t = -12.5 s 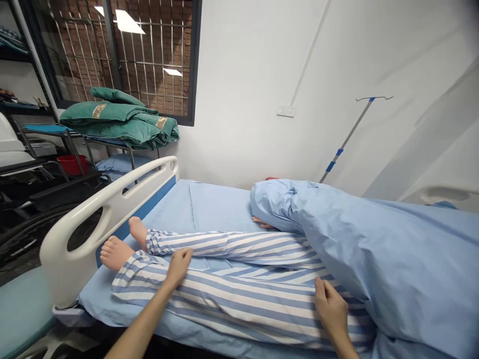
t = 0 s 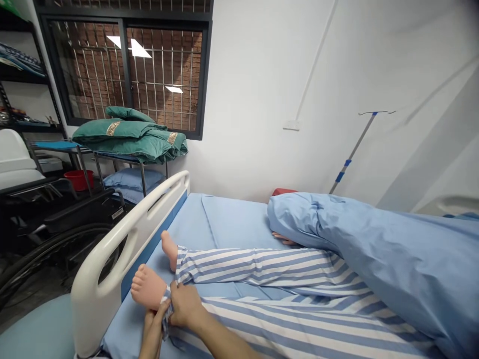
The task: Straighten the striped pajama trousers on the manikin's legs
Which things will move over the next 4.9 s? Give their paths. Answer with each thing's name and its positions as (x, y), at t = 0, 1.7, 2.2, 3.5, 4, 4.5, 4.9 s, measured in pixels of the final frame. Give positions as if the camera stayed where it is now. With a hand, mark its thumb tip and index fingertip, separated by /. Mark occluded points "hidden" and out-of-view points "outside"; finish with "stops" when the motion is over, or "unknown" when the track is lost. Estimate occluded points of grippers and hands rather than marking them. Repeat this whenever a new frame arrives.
manikin leg in striped pajama trousers: (258, 327) (290, 312) (263, 330) (300, 272) (304, 308) (255, 320) (262, 329)
left hand: (170, 301)/(167, 296) (192, 239)/(182, 227) (171, 295)/(167, 293) (230, 188)/(204, 180) (202, 225)/(187, 217) unknown
right hand: (172, 320)/(173, 291) (188, 259)/(191, 235) (174, 310)/(174, 287) (232, 208)/(229, 193) (196, 248)/(201, 224) (173, 317)/(174, 289) (173, 314)/(174, 289)

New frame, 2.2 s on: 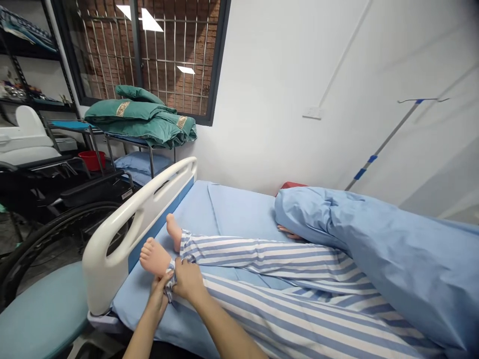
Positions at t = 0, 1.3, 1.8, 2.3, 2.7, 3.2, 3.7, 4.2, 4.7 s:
manikin leg in striped pajama trousers: (258, 312) (334, 281) (328, 314) (253, 303) (258, 310) (267, 319) (265, 311) stops
manikin leg in striped pajama trousers: (254, 255) (254, 255) (254, 255) (254, 255) (254, 255) (254, 255) (254, 255) (273, 251) (280, 244)
left hand: (174, 271)/(170, 269) (240, 172)/(213, 162) (208, 209)/(193, 200) unknown
right hand: (176, 285)/(177, 265) (241, 193)/(238, 177) (200, 231)/(206, 208) (175, 290)/(176, 266) (174, 287)/(176, 266) (174, 293)/(178, 267) (254, 276)/(255, 277) (257, 276)/(260, 277) (260, 269)/(262, 272)

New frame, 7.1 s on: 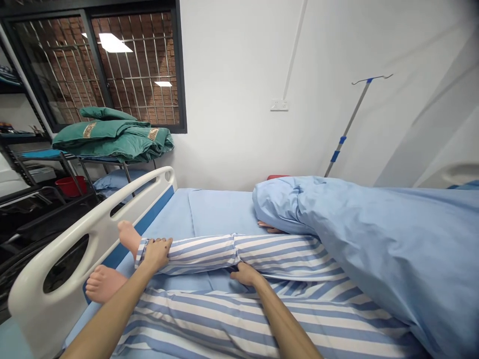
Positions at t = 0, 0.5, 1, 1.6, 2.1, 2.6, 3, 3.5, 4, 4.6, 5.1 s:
manikin leg in striped pajama trousers: (236, 250) (246, 225) (260, 210) (248, 223) (236, 253) (237, 248) (249, 219) (257, 212) (246, 223) (238, 244) (236, 246)
left hand: (165, 254)/(172, 244) (185, 261)/(188, 249) (210, 259)/(210, 247) (184, 259)/(188, 247) (165, 268)/(172, 254) (165, 264)/(172, 251) (189, 258)/(192, 244) (206, 259)/(206, 248) (181, 258)/(183, 244) (166, 259)/(170, 248) (160, 258)/(166, 247)
right hand: (233, 274)/(234, 268) (245, 242)/(243, 247) unknown

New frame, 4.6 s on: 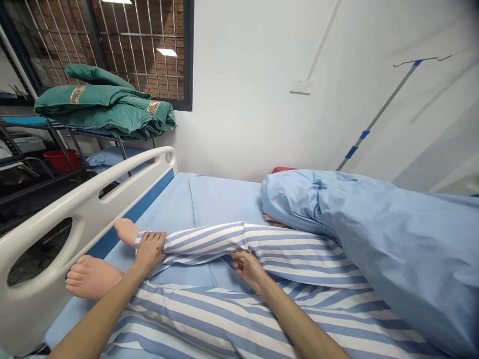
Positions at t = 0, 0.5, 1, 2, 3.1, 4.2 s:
manikin leg in striped pajama trousers: (225, 321) (225, 321) (225, 321) (228, 316) (257, 306) (246, 319)
manikin leg in striped pajama trousers: (243, 239) (242, 241) (237, 250) stops
left hand: (162, 250)/(167, 238) (155, 249)/(162, 236) (153, 246)/(161, 237) (129, 317)/(154, 288) (156, 334)/(170, 295) (123, 332)/(148, 296)
right hand: (236, 253)/(237, 254) (237, 255)/(237, 256) (231, 267)/(230, 271) outside outside outside

